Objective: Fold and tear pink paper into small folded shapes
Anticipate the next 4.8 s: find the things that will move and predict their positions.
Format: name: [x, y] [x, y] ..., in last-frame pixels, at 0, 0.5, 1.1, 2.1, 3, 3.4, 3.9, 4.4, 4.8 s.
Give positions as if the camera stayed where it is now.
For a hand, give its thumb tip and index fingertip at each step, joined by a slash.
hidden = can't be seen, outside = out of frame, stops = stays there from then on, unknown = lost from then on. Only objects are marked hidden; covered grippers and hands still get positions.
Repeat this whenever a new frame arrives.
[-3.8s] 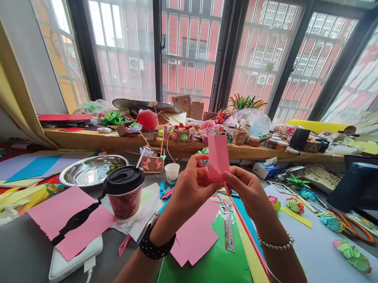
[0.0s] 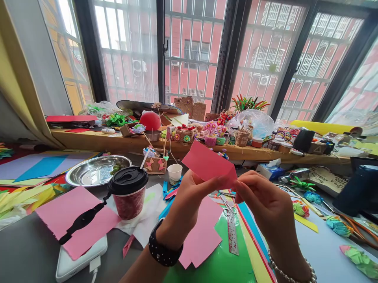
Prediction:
small folded pink paper: [210, 165] [225, 181] [227, 193] [225, 198] [220, 198] [217, 207] [217, 210] [220, 209] [221, 217]
left hand: [228, 176]/[228, 176] [233, 199]/[234, 187] [227, 178]/[233, 178] [221, 171]/[227, 179] [220, 174]/[224, 176] [225, 185]/[226, 193] [226, 188]/[225, 195] [232, 193]/[228, 198] [232, 198]/[229, 203]
right hand: [235, 185]/[234, 193] [241, 173]/[243, 163] [238, 178]/[236, 173] [236, 186]/[225, 175] [236, 183]/[229, 173] [230, 189]/[232, 198] [230, 196]/[234, 202] [234, 194]/[238, 201] [232, 190]/[235, 199]

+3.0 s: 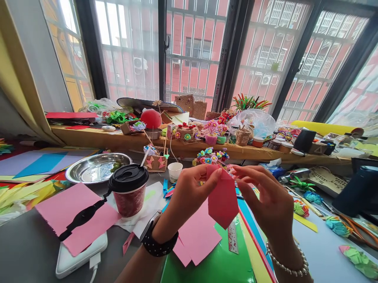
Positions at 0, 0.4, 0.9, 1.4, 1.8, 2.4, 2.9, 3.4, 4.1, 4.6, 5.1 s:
small folded pink paper: [223, 197] [219, 206] [219, 209] [222, 208] [223, 216] [223, 209] [216, 199] [211, 192] [230, 154] [214, 155] [222, 163]
left hand: [223, 172]/[226, 175] [227, 183]/[228, 192] [228, 187]/[227, 193] [234, 192]/[230, 196] [235, 197]/[231, 202] [234, 192]/[233, 200] [229, 186]/[222, 195] [225, 181]/[215, 191] [216, 170]/[207, 160] [218, 166]/[218, 165] [222, 172]/[213, 163]
right hand: [238, 182]/[232, 172] [233, 188]/[234, 197] [232, 194]/[236, 201] [236, 193]/[240, 200] [234, 189]/[237, 198] [235, 182]/[240, 195] [231, 178]/[233, 191] [225, 180]/[229, 192] [243, 165]/[244, 167] [233, 172]/[227, 177] [236, 185]/[227, 183]

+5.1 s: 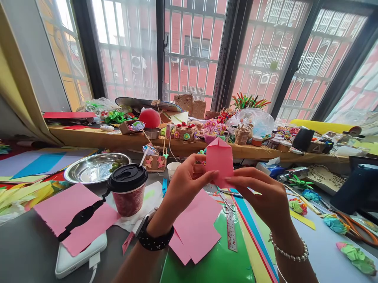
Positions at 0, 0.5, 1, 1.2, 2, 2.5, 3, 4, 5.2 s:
small folded pink paper: [220, 162] [225, 161] [223, 157] [222, 156] [221, 158] [215, 161] [215, 161] [210, 160] [215, 162]
left hand: [220, 172]/[211, 162] [223, 175]/[208, 153] [225, 177]/[208, 152] [225, 177]/[210, 152] [228, 179]/[215, 156] [228, 182]/[216, 157] [227, 185]/[217, 159] [222, 173]/[214, 157] [228, 181]/[216, 157]
right hand: [234, 184]/[225, 182] [232, 189]/[226, 188] [227, 178]/[227, 179] [228, 176]/[226, 177] [232, 178]/[229, 178] [228, 181]/[226, 180] [228, 180]/[227, 185] [226, 180]/[224, 186] [228, 181]/[229, 193]

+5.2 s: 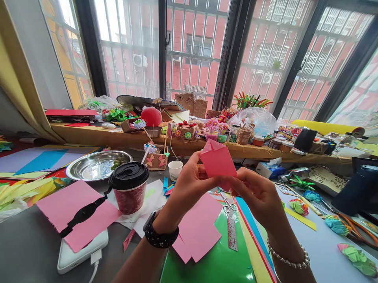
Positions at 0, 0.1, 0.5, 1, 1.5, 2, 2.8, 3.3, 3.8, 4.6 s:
small folded pink paper: [218, 160] [219, 160] [215, 158] [215, 159] [213, 179] [215, 177] [218, 178] [219, 183] stops
left hand: [231, 180]/[219, 155] [232, 179]/[219, 156] [230, 174]/[218, 152] [227, 173]/[215, 155] [220, 173]/[216, 158] [206, 170]/[206, 172] [209, 169]/[213, 168] [216, 175]/[219, 173] [218, 174]/[218, 174] [209, 172]/[214, 172]
right hand: [231, 179]/[232, 192] [232, 178]/[232, 192] [227, 181]/[228, 193] [228, 182]/[228, 188] [229, 185]/[231, 192] [231, 179]/[230, 186] [232, 176]/[229, 171] [236, 180]/[229, 175] [236, 180]/[229, 176] [238, 179]/[232, 176]

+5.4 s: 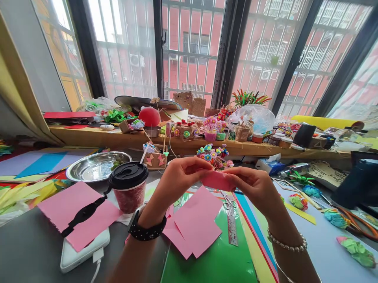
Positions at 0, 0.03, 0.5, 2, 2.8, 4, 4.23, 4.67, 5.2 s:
small folded pink paper: [217, 180] [217, 180] [216, 180] [212, 171] [216, 178] [202, 219] [202, 218] [200, 215] [199, 221]
left hand: [213, 172]/[214, 171] [214, 173]/[214, 171] [213, 172]/[213, 166] [207, 157]/[204, 153] [216, 166]/[208, 157] [199, 211]/[199, 207] unknown
right hand: [227, 176]/[220, 174] [227, 176]/[220, 174] [225, 177]/[221, 175] [226, 172]/[224, 177] [220, 174]/[218, 176] [204, 213]/[201, 207] [205, 212]/[203, 207] unknown

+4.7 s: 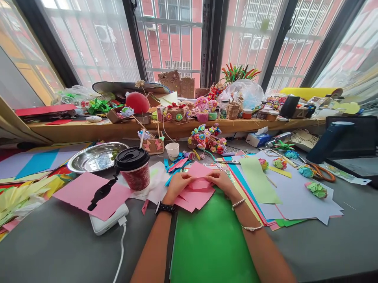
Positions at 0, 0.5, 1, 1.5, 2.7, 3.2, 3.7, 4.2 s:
small folded pink paper: [199, 183] [199, 187] [197, 170] [197, 171] [197, 177] [199, 179] [199, 180] [199, 182]
left hand: [195, 179]/[195, 176] [198, 179]/[199, 176] [195, 170]/[196, 167] unknown

